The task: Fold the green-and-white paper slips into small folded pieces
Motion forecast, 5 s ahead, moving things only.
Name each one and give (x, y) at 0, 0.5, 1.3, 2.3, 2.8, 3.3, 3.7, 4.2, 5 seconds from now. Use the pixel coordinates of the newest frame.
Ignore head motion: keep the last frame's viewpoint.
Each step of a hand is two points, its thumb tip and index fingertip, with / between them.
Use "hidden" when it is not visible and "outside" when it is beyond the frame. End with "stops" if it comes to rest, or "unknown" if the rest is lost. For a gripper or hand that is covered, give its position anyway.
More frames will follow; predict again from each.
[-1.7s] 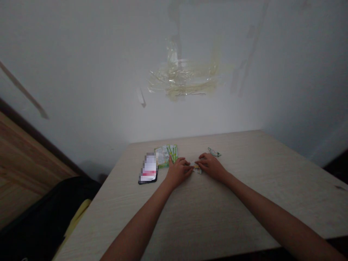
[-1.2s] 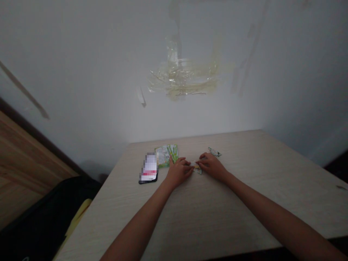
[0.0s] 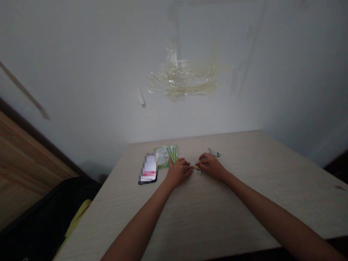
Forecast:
right hand: (199, 165)/(197, 165) (200, 166)/(198, 168) (201, 168)/(199, 169) (202, 168)/(202, 171) (203, 170)/(204, 172) (203, 170)/(203, 173) (200, 170)/(201, 172) (200, 166)/(199, 168) (199, 162)/(197, 161)

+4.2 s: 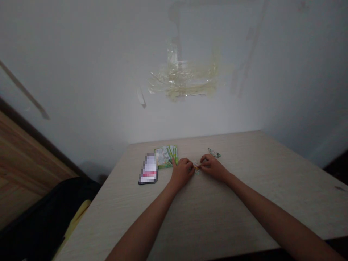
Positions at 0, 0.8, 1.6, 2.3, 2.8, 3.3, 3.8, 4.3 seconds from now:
right hand: (201, 167)/(199, 168) (199, 162)/(197, 161) (200, 165)/(197, 167) (202, 172)/(201, 174) (202, 174)/(202, 176) (202, 170)/(200, 171) (201, 166)/(198, 167) (200, 163)/(197, 162)

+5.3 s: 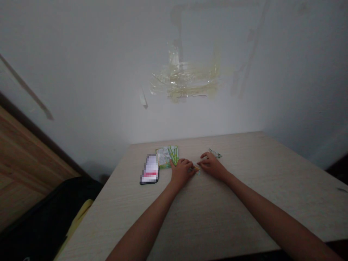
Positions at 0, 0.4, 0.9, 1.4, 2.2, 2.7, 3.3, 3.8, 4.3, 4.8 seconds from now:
right hand: (201, 164)/(198, 165) (202, 169)/(200, 169) (203, 173)/(201, 175) (203, 174)/(202, 176) (203, 168)/(200, 168) (200, 163)/(199, 163) (202, 164)/(199, 164) (202, 168)/(200, 170) (203, 173)/(201, 175) (204, 170)/(202, 173)

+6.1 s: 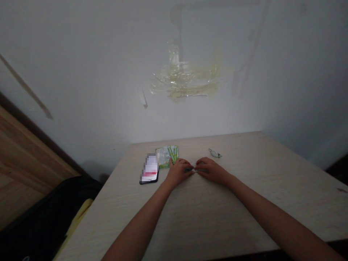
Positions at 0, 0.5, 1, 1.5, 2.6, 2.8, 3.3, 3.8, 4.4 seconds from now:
right hand: (199, 172)/(195, 170) (198, 173)/(194, 169) (198, 168)/(197, 169) (198, 165)/(198, 166) (198, 164)/(199, 164) (199, 167)/(198, 167) (199, 166)/(196, 166) (199, 166)/(196, 166) (200, 169)/(197, 168)

